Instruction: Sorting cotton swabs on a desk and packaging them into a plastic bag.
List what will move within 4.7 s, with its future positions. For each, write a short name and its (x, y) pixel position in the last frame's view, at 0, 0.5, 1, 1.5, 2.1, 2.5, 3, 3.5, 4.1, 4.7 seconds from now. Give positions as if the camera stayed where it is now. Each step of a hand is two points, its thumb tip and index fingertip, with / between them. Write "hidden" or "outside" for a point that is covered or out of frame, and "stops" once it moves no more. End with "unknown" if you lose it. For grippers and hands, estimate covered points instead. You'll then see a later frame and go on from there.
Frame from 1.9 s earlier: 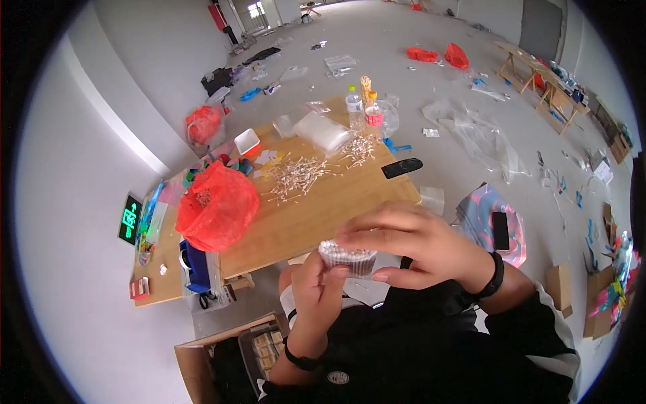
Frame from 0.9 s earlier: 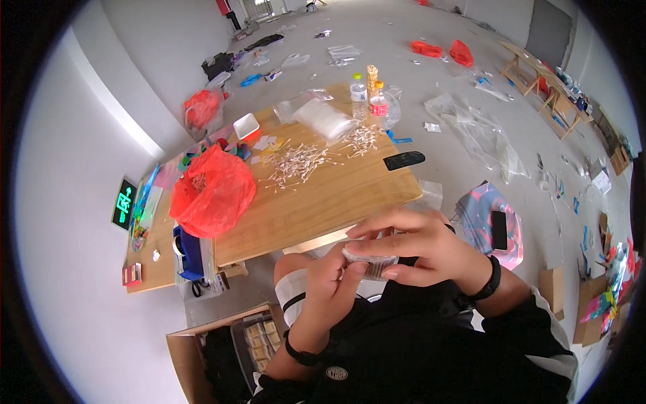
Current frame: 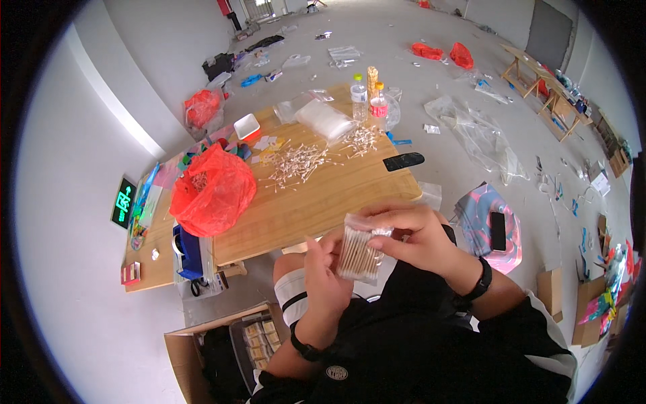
small clear bag of cotton swabs: (362, 249) (350, 252) (351, 252) (352, 254) (366, 266) (370, 279) (364, 289) (361, 261) (361, 252) (361, 228)
left hand: (302, 239)/(351, 226) (267, 257)/(313, 243) (262, 264)/(313, 248) (265, 260)/(316, 246) (344, 222)/(354, 226) (357, 230)/(353, 243) (358, 226)/(356, 252) (265, 262)/(318, 244) (284, 245)/(329, 219) (350, 235)/(326, 220)
right hand: (370, 244)/(358, 225) (365, 238)/(351, 226) (366, 249)/(352, 230) (361, 249)/(350, 229) (368, 247)/(358, 242) (365, 256)/(356, 255) (363, 272)/(355, 270) (369, 249)/(359, 240) (369, 245)/(358, 228) (376, 245)/(374, 232)

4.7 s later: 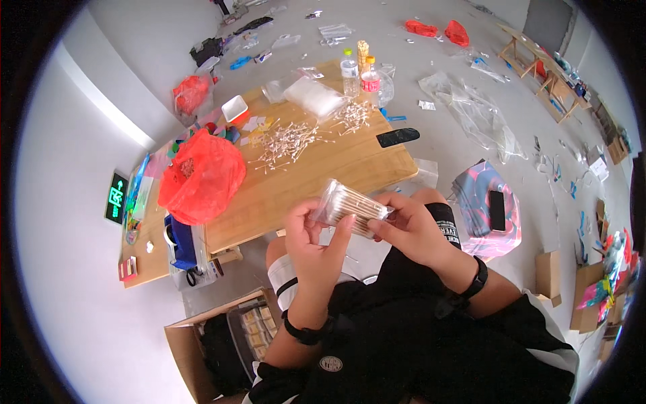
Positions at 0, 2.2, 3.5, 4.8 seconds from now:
small clear bag of cotton swabs: (353, 209) (372, 208) (373, 205) (377, 206)
left hand: (341, 217)/(314, 202) (339, 220)/(338, 211) (356, 231)/(353, 193) (359, 227)/(353, 200)
right hand: (370, 227)/(367, 214) (393, 190)/(379, 187) (393, 193)/(379, 186) (392, 197)/(385, 186)

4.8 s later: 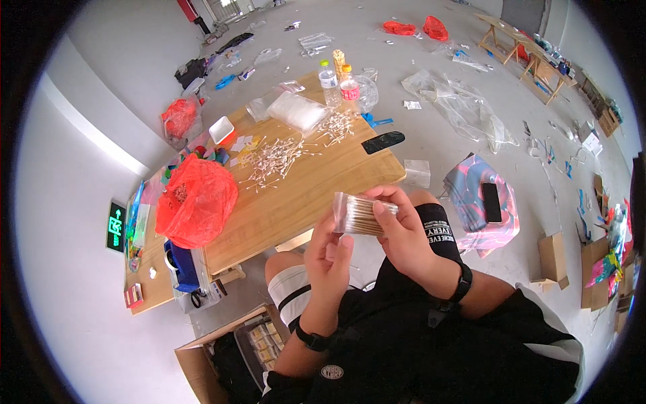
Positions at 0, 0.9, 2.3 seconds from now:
small clear bag of cotton swabs: (362, 215) (359, 221) (349, 222)
left hand: (347, 237)/(340, 212) (342, 228)/(322, 210) (315, 222)/(325, 222)
right hand: (377, 205)/(369, 195) (372, 206)/(367, 189) (364, 232)/(369, 224)

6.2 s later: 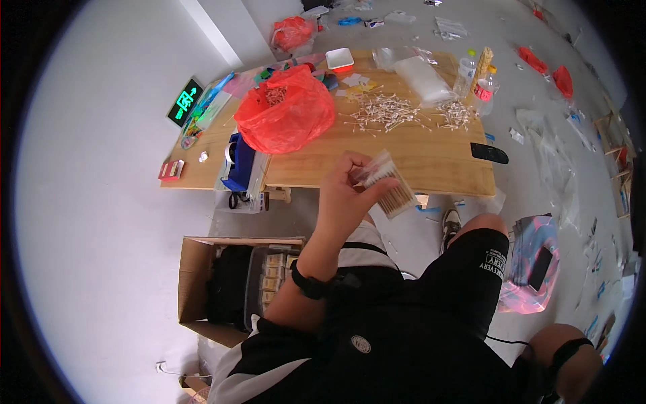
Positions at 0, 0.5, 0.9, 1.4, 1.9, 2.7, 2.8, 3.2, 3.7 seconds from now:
small clear bag of cotton swabs: (386, 185) (387, 185) (389, 192) (434, 226) (423, 218) (454, 206) (458, 207) stops
left hand: (389, 184)/(374, 168) (391, 184)/(374, 168) (396, 189)/(380, 171) (435, 227)/(424, 201) (423, 217)/(410, 194) (434, 220)/(436, 192) (437, 222)/(440, 193) (445, 230)/(445, 195) (440, 231)/(441, 188)

